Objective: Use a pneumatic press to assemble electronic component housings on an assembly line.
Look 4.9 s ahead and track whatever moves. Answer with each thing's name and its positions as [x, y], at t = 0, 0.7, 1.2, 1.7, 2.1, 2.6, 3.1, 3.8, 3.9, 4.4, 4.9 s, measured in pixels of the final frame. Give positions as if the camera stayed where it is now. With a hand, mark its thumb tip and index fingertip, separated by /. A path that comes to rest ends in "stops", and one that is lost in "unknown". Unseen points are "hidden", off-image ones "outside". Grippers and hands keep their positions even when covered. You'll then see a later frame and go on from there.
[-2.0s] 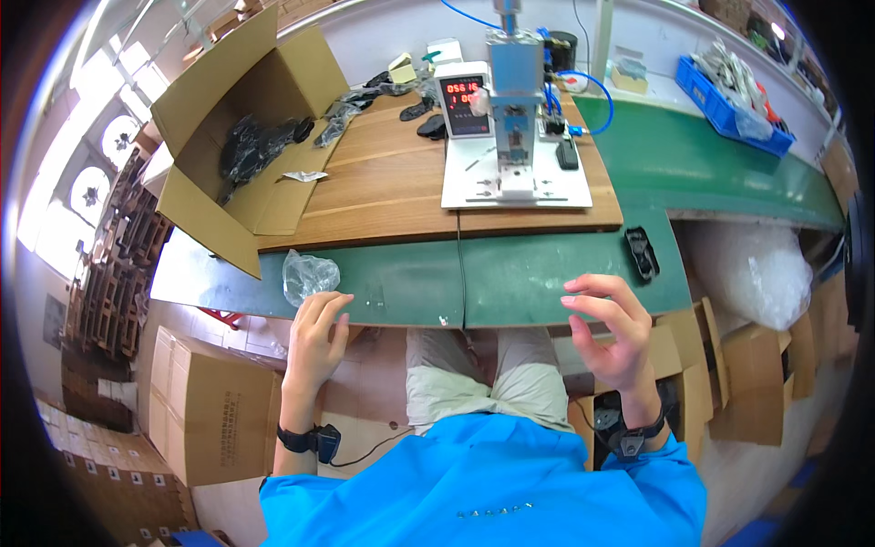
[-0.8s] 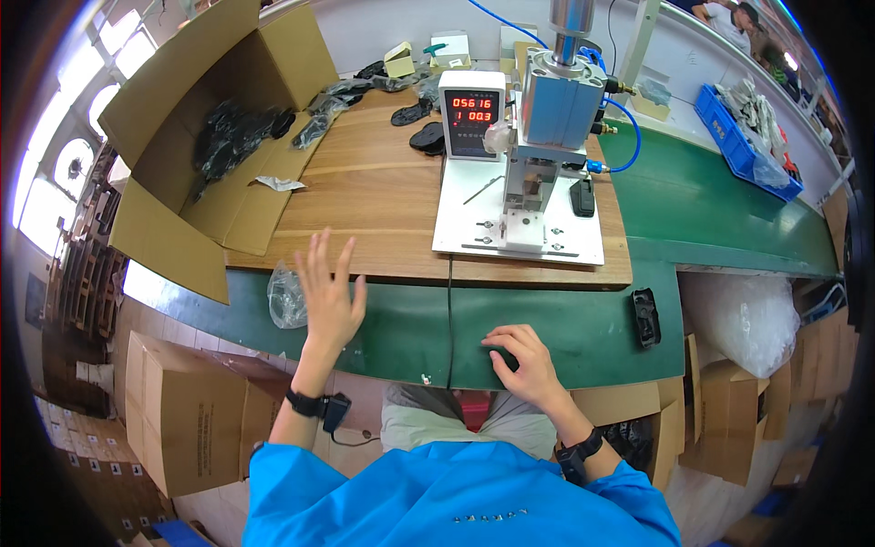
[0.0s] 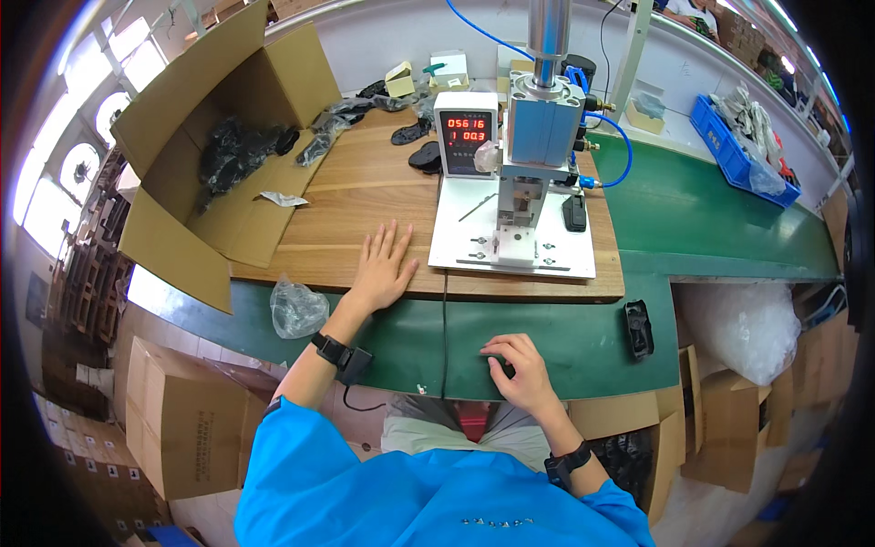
black oval plastic housing: hidden hidden hidden hidden [308, 161] [308, 161] [308, 161] [345, 210] [351, 218] [365, 247] [382, 239]
small clear plastic bag: [316, 148] [316, 148] [316, 148] [316, 148] [316, 148] [316, 148] [316, 148] [343, 208] [349, 216] [355, 252] [358, 242]
small clear plastic bag: hidden hidden hidden hidden [348, 124] [345, 126] [353, 136] [354, 168] [354, 168] [347, 198] [349, 195]
small clear plastic bag: hidden hidden [360, 105] [358, 106] [392, 131] [396, 171] stops
small clear plastic bag: hidden hidden hidden hidden hidden [365, 148] [376, 160] [376, 202] [419, 201] stops
left hand: [415, 262]/[408, 227] [373, 216]/[376, 186] [360, 103]/[347, 88] [361, 128]/[363, 110] [379, 164]/[389, 140] [351, 134]/[343, 123] [358, 159]/[354, 142] [355, 187]/[342, 165] [353, 190]/[338, 172] [338, 213]/[319, 201] [336, 217]/[325, 208]
right hand: [492, 362]/[487, 353] [493, 369]/[487, 362] [512, 385]/[507, 382] [504, 383]/[500, 379] [505, 380]/[499, 375] [499, 383]/[494, 378] [496, 379]/[492, 375] [494, 375]/[489, 371] [490, 376]/[485, 372] stops

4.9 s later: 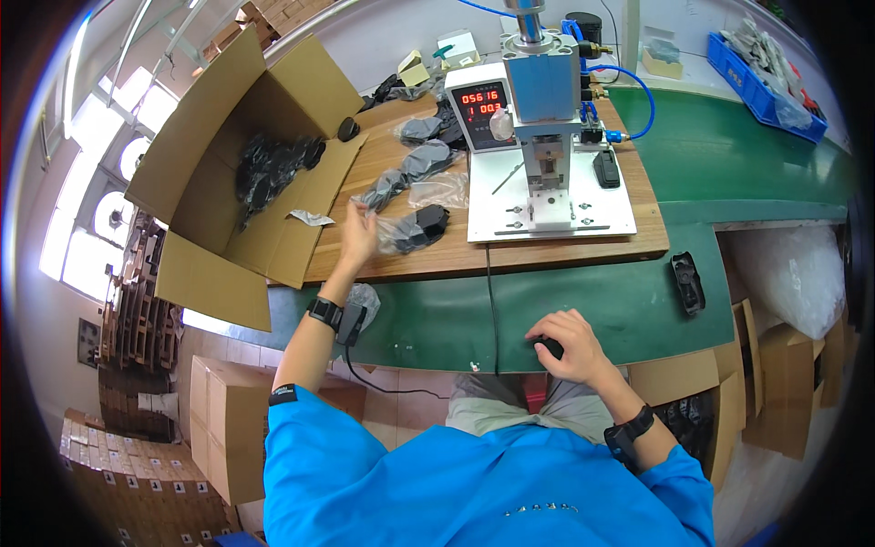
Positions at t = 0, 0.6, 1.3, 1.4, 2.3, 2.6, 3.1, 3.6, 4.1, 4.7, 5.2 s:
black oval plastic housing: [427, 159] [427, 159] [427, 159] [427, 159] [416, 135] [412, 126] [426, 178] stops
black oval plastic housing: hidden hidden hidden hidden hidden [427, 128] [449, 168] stops
black oval plastic housing: [421, 129] [421, 129] [421, 129] [421, 129] [421, 129] [421, 129] [421, 129] [424, 130] [415, 152] stops
small clear plastic bag: [401, 232] [359, 196] [350, 173] [345, 171] [415, 180] [393, 147] [403, 136] [406, 133] [395, 189] [491, 380] [459, 364]
small clear plastic bag: [380, 191] [380, 191] [364, 180] [353, 177] [417, 182] [395, 149] [406, 138] [409, 135] [399, 193] [497, 375] [469, 360]
small clear plastic bag: [427, 159] [427, 159] [427, 159] [427, 159] [424, 153] [403, 126] [405, 137] [409, 135] [404, 188] [496, 376] [467, 361]
small clear plastic bag: [418, 129] [418, 129] [418, 129] [418, 129] [418, 129] [418, 129] [418, 129] [415, 127] [401, 194] [495, 376] [467, 361]
left hand: [375, 212]/[363, 205] [339, 171]/[337, 185] [344, 160]/[336, 158] [333, 157]/[326, 153] [430, 150]/[422, 142] [383, 113]/[377, 130] [398, 108]/[393, 117] [401, 107]/[394, 112] [388, 147]/[378, 142] [489, 364]/[499, 358] [482, 345]/[470, 335]
right hand: [541, 347]/[535, 341] [539, 345]/[533, 338] [541, 345]/[535, 338] [540, 345]/[533, 338] [542, 345]/[535, 340] [542, 345]/[537, 342] [542, 348]/[538, 345] [547, 344]/[541, 342] [544, 338]/[539, 335] [501, 393]/[495, 372] [507, 347]/[489, 352]

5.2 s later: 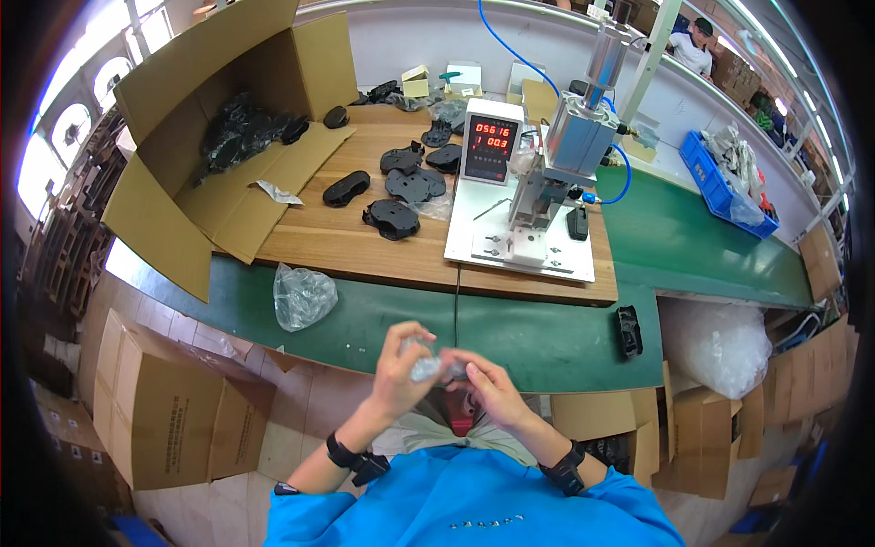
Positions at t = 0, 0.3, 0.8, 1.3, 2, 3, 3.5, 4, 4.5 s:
black oval plastic housing: [346, 187] [346, 187] [346, 187] [346, 187] [346, 187] [352, 191] [352, 193] [459, 365] [543, 256]
small clear plastic bag: [432, 369] [429, 226] [411, 189] [331, 230] [178, 187] [204, 198] stops
small clear plastic bag: [432, 369] [431, 225] [421, 189] [332, 231] [179, 185] [203, 197] hidden hidden hidden
small clear plastic bag: [432, 369] [429, 226] [416, 189] [332, 230] [179, 186] [203, 197] hidden hidden hidden
small clear plastic bag: [432, 369] [430, 225] [420, 189] [332, 231] [179, 185] [203, 197] hidden hidden hidden
small clear plastic bag: [436, 208] [436, 208] [416, 196] [342, 247] [174, 186] [202, 201] hidden hidden hidden
left hand: [443, 357]/[436, 345] [435, 229]/[436, 209] [407, 186]/[405, 180] [319, 209]/[329, 201] [204, 179]/[191, 166] [352, 206]/[351, 175] [329, 189]/[330, 187] [455, 316]/[464, 319] [411, 235]/[402, 207]
right hand: [467, 362]/[447, 365] [485, 354]/[479, 349] [478, 359]/[472, 353] [481, 358]/[475, 355] [492, 367]/[486, 366] [478, 370]/[472, 367] [478, 359]/[481, 337] [492, 366]/[471, 350] [553, 282]/[544, 256]

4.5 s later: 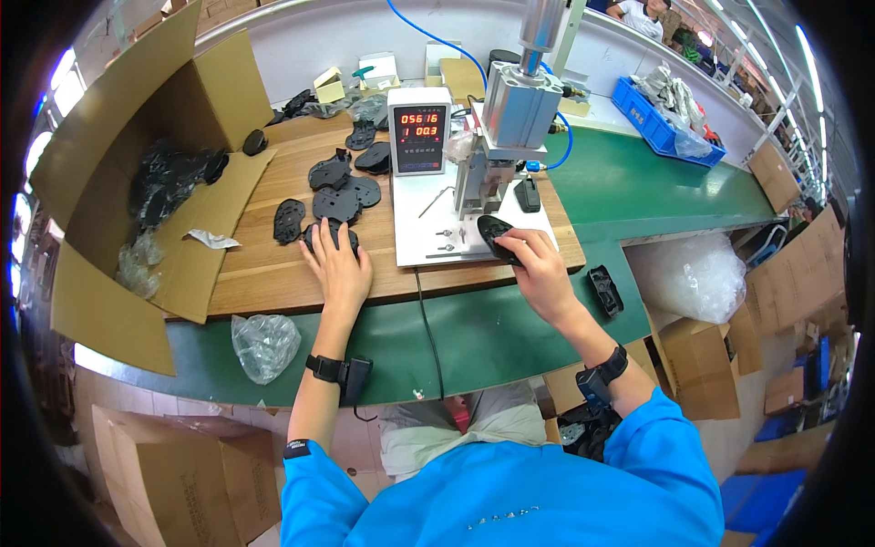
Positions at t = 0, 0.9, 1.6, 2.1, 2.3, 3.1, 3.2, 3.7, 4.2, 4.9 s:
black oval plastic housing: [500, 239] [496, 238] [489, 229] [480, 232] [485, 235] [479, 240] [482, 242] [482, 235] stops
black oval plastic housing: [331, 239] [339, 243] [342, 240] [324, 235] [326, 238] [325, 216] [334, 223] [346, 212] [343, 253] [355, 244]
left hand: [356, 248]/[340, 221] [374, 245]/[359, 220] [357, 229]/[345, 208] [317, 227]/[311, 205] [311, 223]/[308, 203] [312, 246]/[294, 211] [323, 252]/[308, 212] [346, 232]/[321, 217] [359, 242]/[334, 240] [345, 241]/[349, 220]
right hand: [517, 263]/[501, 239] [510, 259]/[495, 240] [502, 243]/[491, 227] [492, 244]/[481, 228] [495, 243]/[484, 229] [485, 253]/[477, 246] [485, 256]/[479, 247] [483, 252]/[478, 238] [484, 252]/[478, 244] [481, 256]/[476, 237]

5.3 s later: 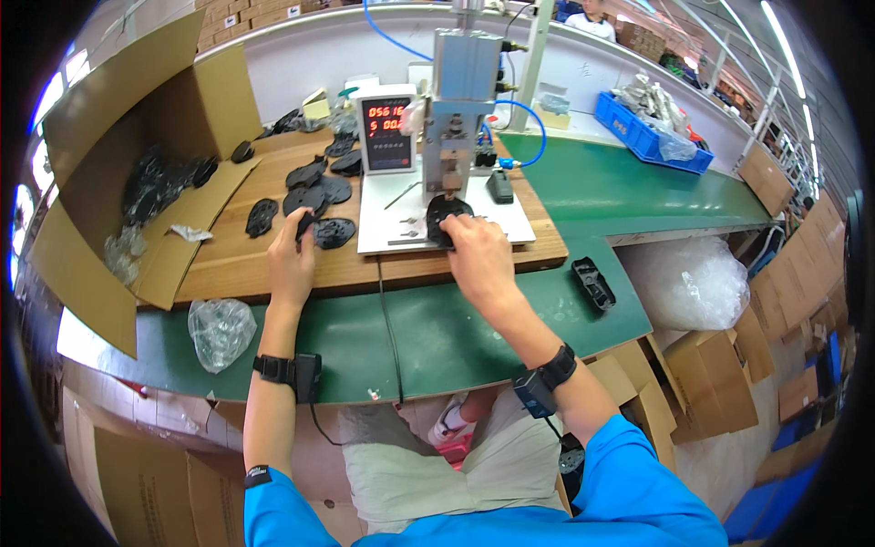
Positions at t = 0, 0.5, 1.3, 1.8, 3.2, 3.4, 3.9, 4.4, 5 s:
black oval plastic housing: [450, 222] [445, 217] [471, 316] stops
black oval plastic housing: [305, 224] [303, 206] [448, 218] [446, 223] [446, 221] [444, 221] [449, 217] [523, 305] [515, 302]
black oval plastic housing: [332, 232] [332, 232] [332, 232] [332, 232] [344, 218] [329, 183] [384, 199] [451, 218] [451, 216]
left hand: [310, 227]/[306, 206] [297, 230]/[304, 203] [435, 247]/[458, 224] [434, 251]/[456, 203] [349, 202]/[332, 217] [356, 201]/[342, 198] [375, 221]/[378, 195] [440, 246]/[455, 228] [447, 239]/[456, 217]
right hand: [457, 238]/[448, 232] [453, 235]/[447, 222] [485, 348]/[473, 325] [458, 260]/[454, 221] [458, 247]/[452, 232] [456, 248]/[450, 233] [463, 243]/[458, 226] [532, 327]/[529, 304] [524, 335]/[515, 312]

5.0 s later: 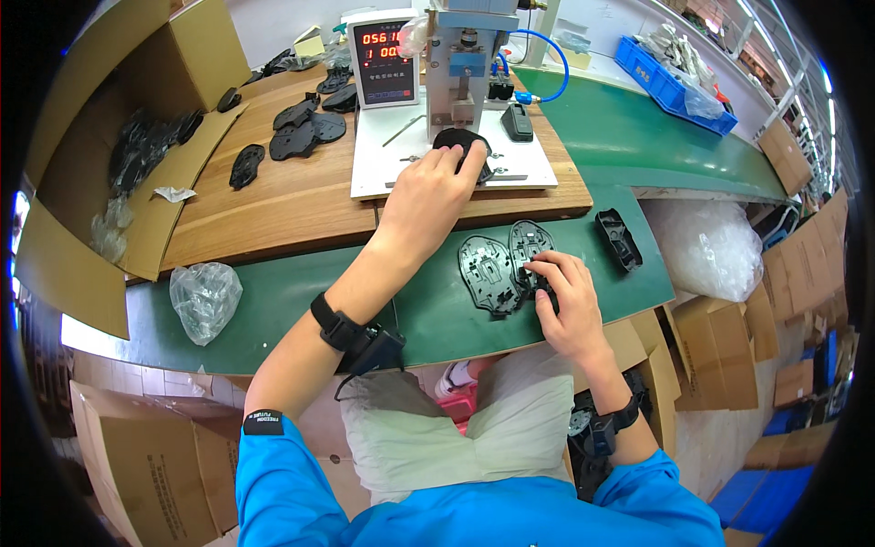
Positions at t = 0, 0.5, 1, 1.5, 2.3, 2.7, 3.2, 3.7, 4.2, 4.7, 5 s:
black oval plastic housing: [462, 155] [456, 160] [455, 166] [461, 160] [457, 162] [456, 161] [521, 201] [556, 257] [554, 251] [548, 273] [548, 273]
black oval plastic housing: [246, 165] [246, 165] [246, 165] [258, 160] [324, 134] [330, 136] [420, 161] [462, 159] stops
left hand: [456, 180]/[467, 155] [445, 183]/[456, 151] [422, 181]/[432, 130] [275, 171]/[253, 165] [337, 135]/[327, 118] [348, 135]/[334, 118] [401, 194]/[409, 168] [444, 195]/[469, 154] [456, 195]/[458, 151] [448, 193]/[458, 139] [382, 165]/[384, 114]
right hand: [541, 294]/[533, 267] [488, 221]/[478, 176] [482, 194]/[472, 160] [485, 193]/[470, 160] [479, 195]/[465, 161] [478, 194]/[465, 160] [541, 230]/[530, 192] [561, 284]/[561, 247] [560, 284]/[554, 249] [481, 200]/[468, 160] [484, 195]/[475, 169]

